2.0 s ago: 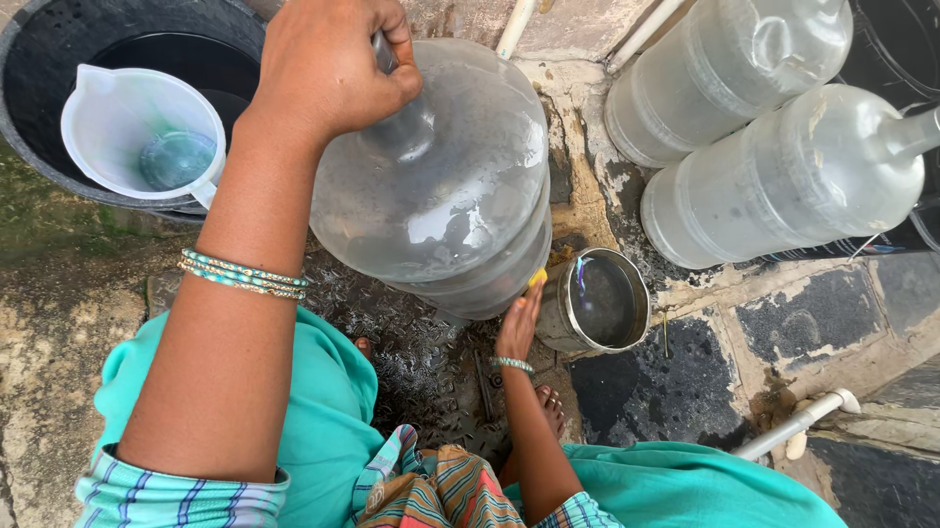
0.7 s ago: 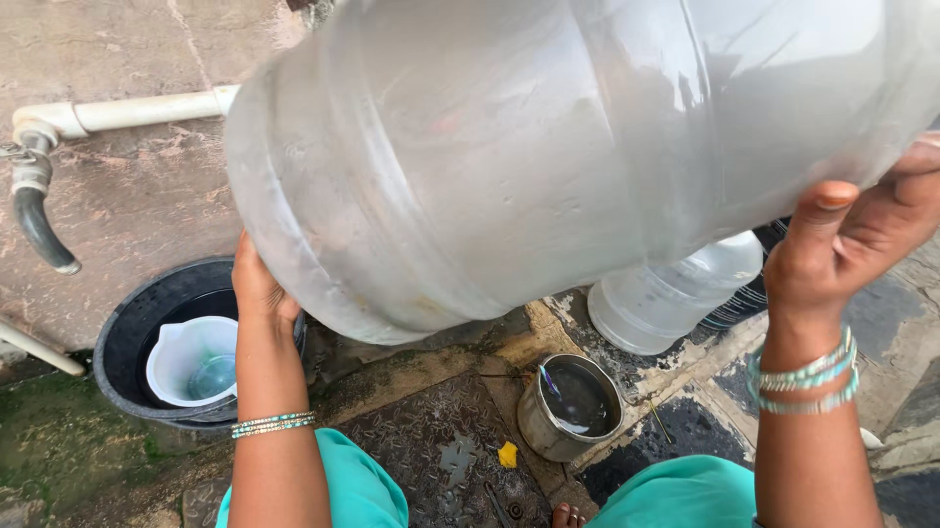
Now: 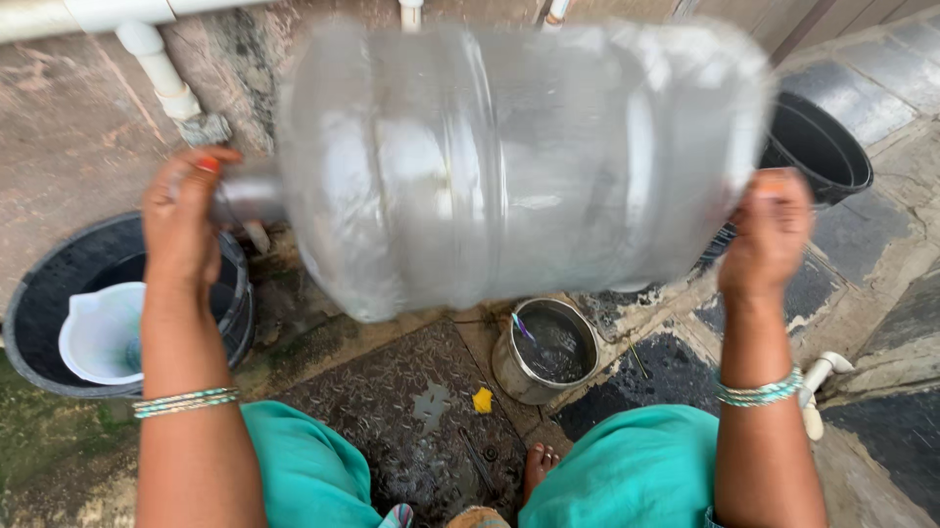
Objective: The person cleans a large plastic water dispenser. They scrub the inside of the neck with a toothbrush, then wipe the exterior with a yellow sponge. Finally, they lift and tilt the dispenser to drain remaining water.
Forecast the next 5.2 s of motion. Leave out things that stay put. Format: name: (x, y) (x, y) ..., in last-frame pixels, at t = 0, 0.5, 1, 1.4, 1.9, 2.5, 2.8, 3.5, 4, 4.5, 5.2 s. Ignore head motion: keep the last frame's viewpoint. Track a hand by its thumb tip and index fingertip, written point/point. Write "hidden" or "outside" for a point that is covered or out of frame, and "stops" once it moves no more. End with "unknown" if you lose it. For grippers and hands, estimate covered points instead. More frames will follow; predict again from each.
large clear plastic water dispenser with blue tap: (514, 164) (505, 188) (487, 169) (487, 195) (476, 198) (463, 252) (468, 223) (485, 252) (486, 274) (486, 291) (511, 192)
left hand: (216, 150)/(232, 149) (230, 173)/(241, 178) (157, 135)/(156, 140) (167, 134)/(177, 159) (189, 153)/(180, 143) (218, 187)/(232, 201) (198, 154)/(202, 143) (230, 176)/(245, 187) (296, 230)/(300, 260) (306, 226)/(304, 275) (256, 146)/(262, 148)
right hand: (758, 184)/(749, 211) (757, 206)/(731, 170) (765, 218)/(743, 176) (748, 208)/(741, 180) (706, 204)/(700, 205) (666, 218)/(664, 220) (679, 204)/(710, 190) (704, 214)/(683, 192) (628, 236)/(642, 247) (619, 254)/(633, 267) (782, 231)/(791, 173)

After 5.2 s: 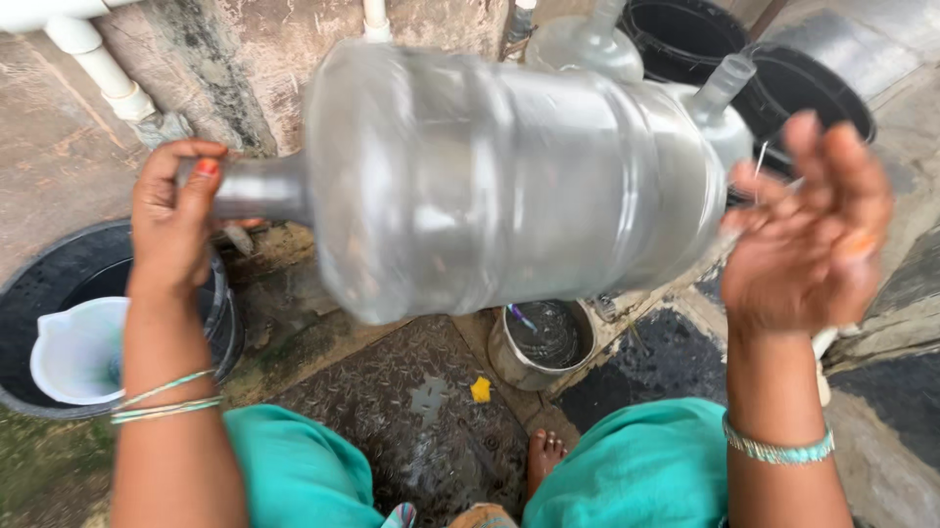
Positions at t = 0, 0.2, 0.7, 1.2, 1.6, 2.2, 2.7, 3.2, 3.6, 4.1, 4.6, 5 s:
large clear plastic water dispenser with blue tap: (499, 183) (470, 210) (382, 259) (444, 135) (485, 286) (505, 187) (492, 207) (482, 199) (481, 212) (508, 175) (470, 221) (525, 161)
left hand: (217, 153)/(225, 155) (276, 155)/(284, 161) (384, 98)/(379, 105) outside (304, 212)/(317, 250) (283, 176)/(312, 187) (230, 163)/(242, 167) (219, 171)/(233, 191) (221, 176)/(206, 184) (129, 136)/(156, 153) (201, 162)/(206, 166) (130, 127)/(157, 145)
right hand: (797, 215)/(804, 148) (676, 170)/(668, 189) (554, 223)/(552, 240) (679, 173)/(610, 188) (639, 203)/(628, 211) (783, 210)/(730, 148) (750, 201)/(699, 175) (686, 211)/(690, 209) (674, 207)/(674, 211) (802, 204)/(789, 187) (671, 207)/(655, 211) (828, 216)/(787, 176)

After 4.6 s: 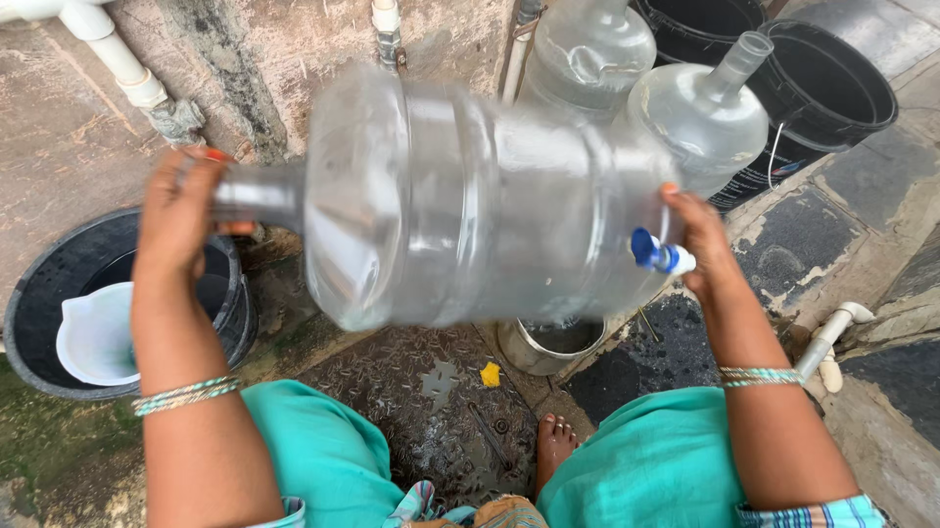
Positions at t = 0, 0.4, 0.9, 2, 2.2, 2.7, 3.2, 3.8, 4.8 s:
large clear plastic water dispenser with blue tap: (477, 205) (530, 145) (490, 268) (490, 249) (519, 155) (512, 198) (531, 176) (485, 229) (489, 238)
left hand: (218, 150)/(222, 154) (152, 117)/(177, 134) (281, 197)/(283, 203) (260, 180)/(268, 210) (139, 132)/(168, 136) (199, 135)/(246, 164) (186, 136)/(210, 150) (226, 176)/(250, 204) (250, 160)/(249, 187)
right hand: (675, 190)/(660, 195) (830, 196)/(792, 158) (642, 212)/(657, 220) (659, 210)/(679, 219) (792, 200)/(782, 157) (755, 188)/(739, 165) (858, 192)/(794, 137) (704, 195)/(699, 188) (664, 189)/(654, 200)

